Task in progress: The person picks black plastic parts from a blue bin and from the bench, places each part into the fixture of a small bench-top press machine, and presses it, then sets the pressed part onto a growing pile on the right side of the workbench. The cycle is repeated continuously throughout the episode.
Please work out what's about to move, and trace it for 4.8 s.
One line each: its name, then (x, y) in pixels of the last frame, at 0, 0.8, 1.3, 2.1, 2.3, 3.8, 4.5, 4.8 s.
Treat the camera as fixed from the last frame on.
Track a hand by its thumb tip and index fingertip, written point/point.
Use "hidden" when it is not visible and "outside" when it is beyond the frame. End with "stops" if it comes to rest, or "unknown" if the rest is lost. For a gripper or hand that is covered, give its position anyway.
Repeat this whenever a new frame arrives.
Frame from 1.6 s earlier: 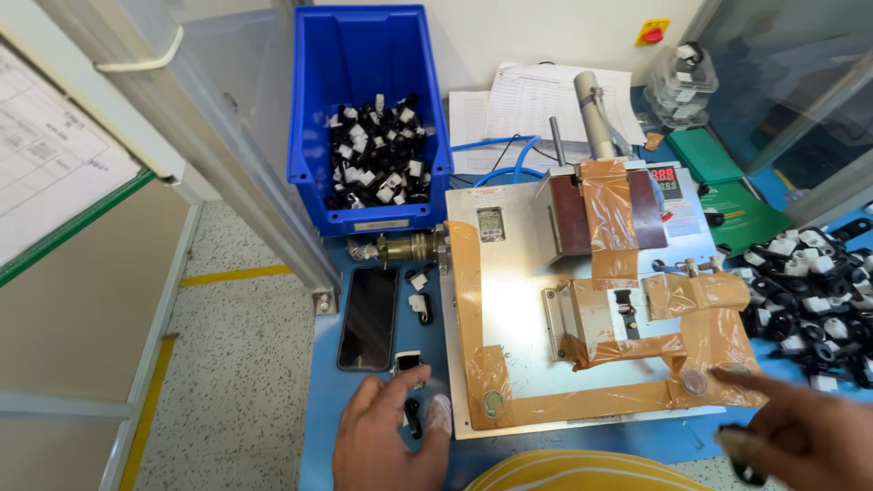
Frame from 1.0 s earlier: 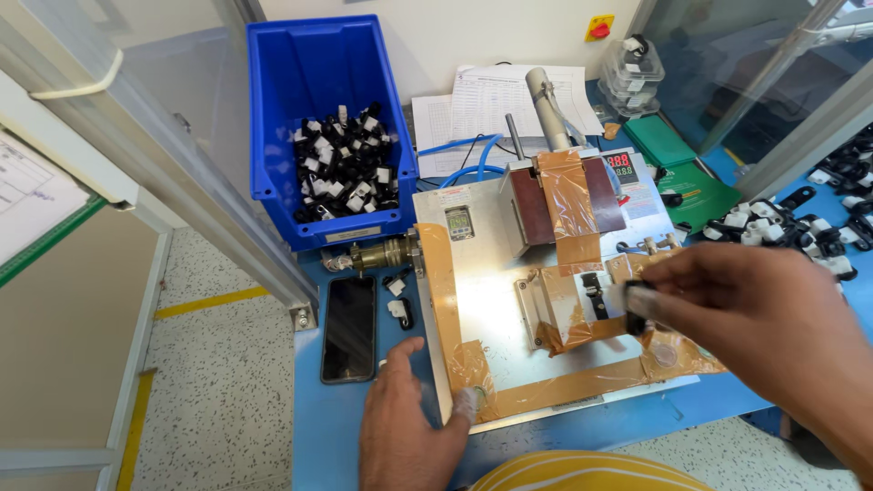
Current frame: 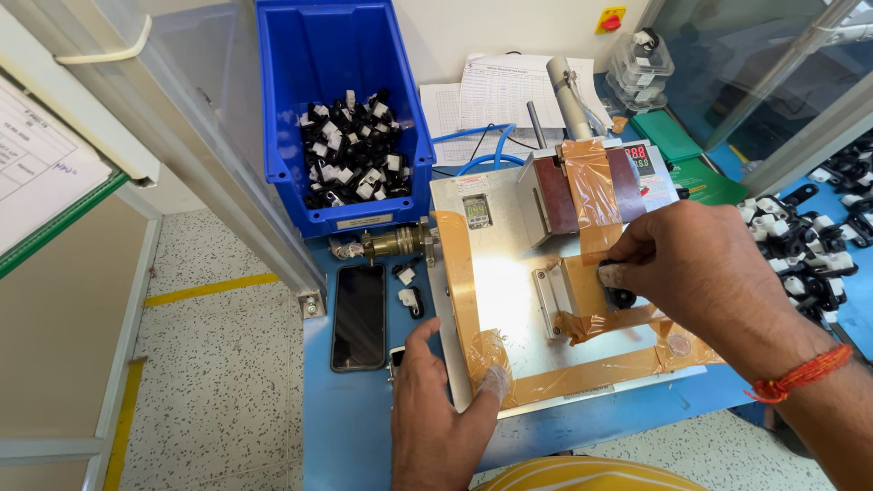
black plastic part with white connector: (618, 285) (617, 282) (617, 282) (592, 292) (589, 293) (555, 293) (572, 289) (640, 275)
left hand: (499, 376)/(435, 324) (473, 363)/(405, 305) (549, 305)/(486, 236) (603, 279)/(524, 213) (603, 279)/(526, 210) (450, 398)/(378, 401) (473, 382)/(405, 375) (472, 387)/(396, 369)
right hand: (612, 276)/(622, 260) (712, 305)/(734, 305) (694, 354)/(715, 354) (670, 356)/(696, 352) (673, 359)/(695, 354) (712, 395)/(650, 347) (609, 280)/(606, 269) (700, 277)/(703, 259)

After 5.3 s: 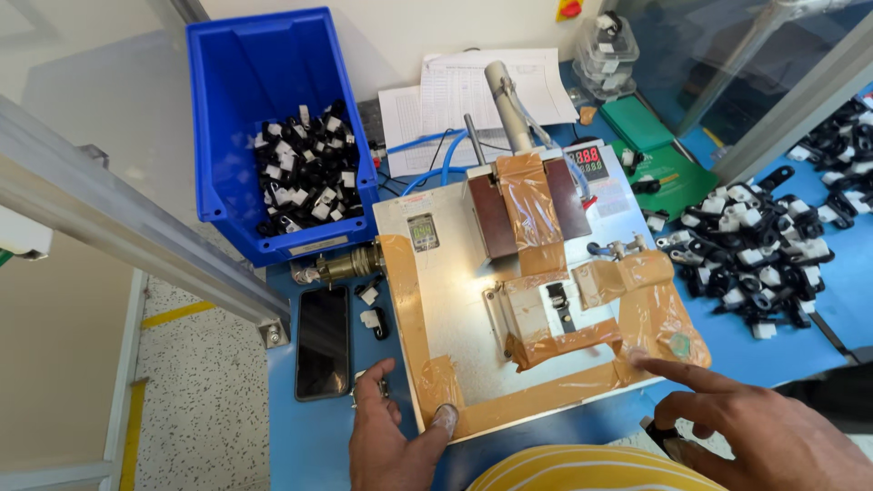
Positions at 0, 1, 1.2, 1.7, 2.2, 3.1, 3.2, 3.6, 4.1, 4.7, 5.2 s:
black plastic part with white connector: (663, 438) (651, 443) (650, 440) (653, 433) (660, 429) (658, 424) (655, 421) (609, 332) (573, 308) (564, 302) (562, 302)
left hand: (449, 412)/(385, 365) (445, 414)/(368, 392) (459, 424)/(375, 409) (442, 412)/(369, 393) (434, 403)/(371, 391) (437, 400)/(374, 370) (441, 401)/(374, 371) (444, 411)/(366, 381) (446, 412)/(376, 384) (456, 407)/(388, 359) (433, 391)/(367, 358)
right hand: (675, 454)/(660, 429) (678, 459)/(673, 447) (673, 460)/(681, 449) (675, 450)/(663, 438) (672, 444)/(682, 429) (671, 434)/(660, 419) (666, 433)/(661, 416) (622, 332)/(601, 304) (587, 304)/(586, 281) (560, 293)/(572, 276) (570, 294)/(571, 279)

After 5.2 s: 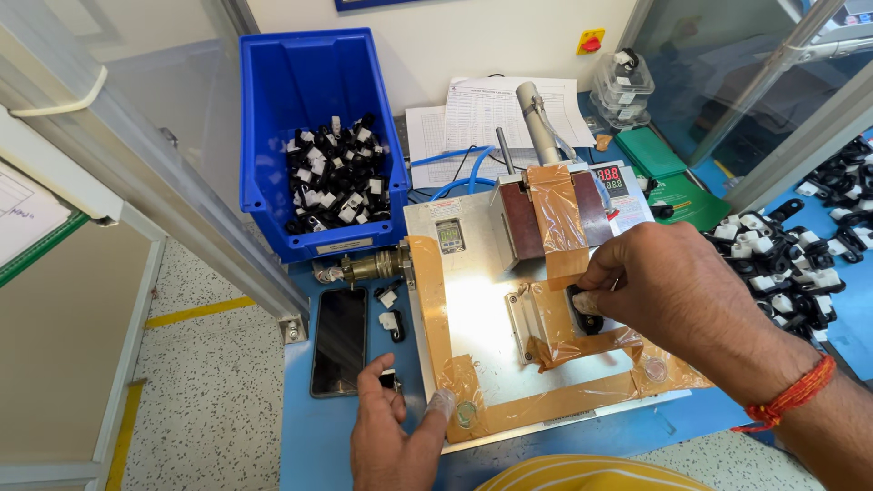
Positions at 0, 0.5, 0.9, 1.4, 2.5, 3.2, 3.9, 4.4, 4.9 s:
black plastic part with white connector: (667, 242) (667, 242) (667, 242) (667, 242) (667, 242) (667, 242) (640, 256) (697, 259) (738, 428)
left hand: (448, 395)/(383, 361) (447, 398)/(385, 361) (454, 377)/(394, 314) (495, 358)/(426, 294) (552, 307)/(474, 234) (565, 303)/(491, 227) (553, 311)/(486, 232) (566, 303)/(492, 227) (578, 293)/(541, 238)
right hand: (590, 303)/(591, 289) (679, 317)/(695, 303) (716, 366)/(718, 380) (676, 372)/(707, 382) (691, 369)/(713, 382) (674, 265)/(681, 256) (643, 257)/(628, 254) (692, 271)/(697, 263) (695, 435)/(657, 367)

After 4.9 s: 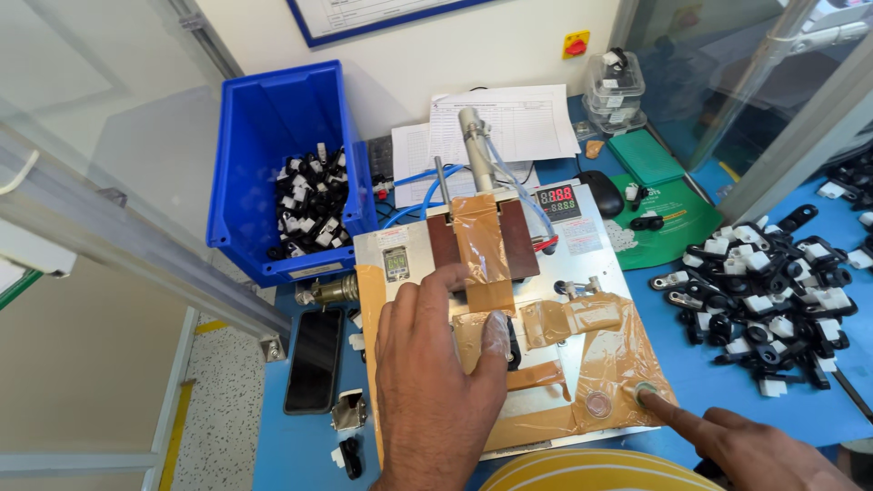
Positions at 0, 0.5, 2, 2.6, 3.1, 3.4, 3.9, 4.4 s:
black plastic part with white connector: (507, 342) (510, 339) (242, 161) hidden hidden hidden hidden hidden
black plastic part with white connector: (709, 471) (691, 421) (503, 342) stops
left hand: (497, 328)/(461, 272) (509, 345)/(499, 316) (235, 117)/(191, 103) (441, 369)/(426, 321) (456, 369)/(440, 319) (459, 370)/(446, 317) (467, 376)/(456, 322) (490, 350)/(473, 329)
right hand: (678, 471)/(645, 392) (709, 409)/(703, 388) (544, 347)/(563, 320) outside/(680, 403) outside/(684, 401) (703, 470)/(664, 394) (708, 476)/(673, 402) (699, 420)/(721, 363)

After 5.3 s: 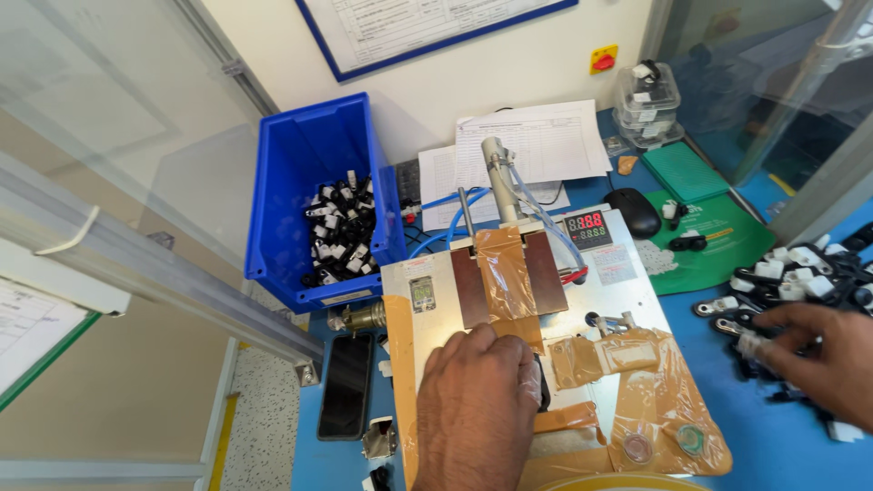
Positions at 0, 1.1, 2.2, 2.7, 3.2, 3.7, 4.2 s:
black plastic part with white connector: (540, 385) (541, 385) (537, 380) (542, 379) (549, 382) (371, 393) (294, 202)
black plastic part with white connector: hidden (759, 348) hidden outside (779, 467) (535, 383) (535, 380)
left hand: (532, 360)/(524, 355) (533, 359)/(522, 359) (514, 404)/(503, 384) (541, 378)/(526, 363) (544, 386)/(527, 363) (357, 389)/(335, 371) (249, 147)/(207, 145)
right hand: (748, 351)/(757, 324) (783, 331)/(748, 329) outside/(735, 435) (762, 485)/(740, 436) (796, 446)/(806, 427) (538, 368)/(554, 354) (615, 393)/(639, 359)

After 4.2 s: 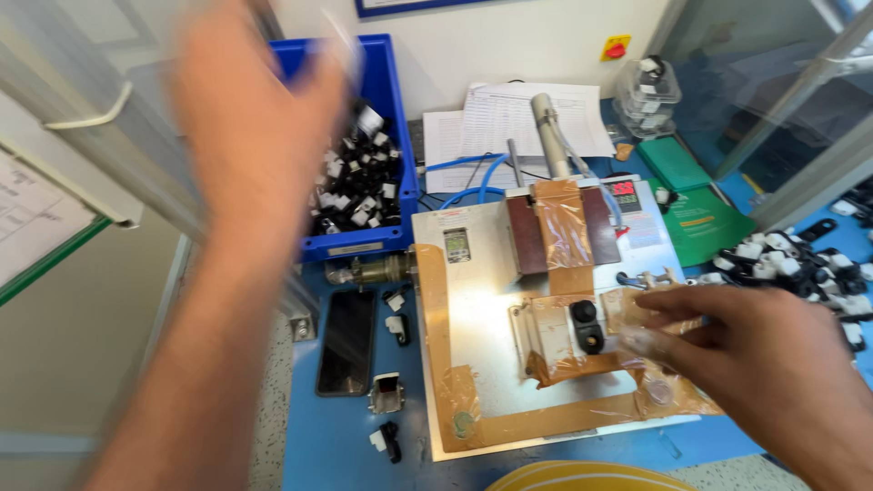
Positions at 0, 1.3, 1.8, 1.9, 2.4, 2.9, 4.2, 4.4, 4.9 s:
black plastic part with white connector: hidden hidden hidden hidden hidden (728, 313) (718, 403) (727, 426) (744, 445)
left hand: (327, 47)/(278, 34) (576, 363)/(564, 326) (586, 367)/(575, 327) (582, 366)/(569, 328) (570, 322)/(555, 311) (565, 309)/(553, 316) (588, 328)/(572, 312) (582, 331)/(565, 315) (585, 329)/(567, 317)
right hand: (641, 345)/(657, 317) (712, 479)/(681, 398) (691, 469)/(673, 396) (687, 463)/(670, 392) (744, 390)/(756, 361) (727, 313)/(745, 306) (731, 395)/(727, 380) (721, 435)/(710, 391) (736, 439)/(730, 411)

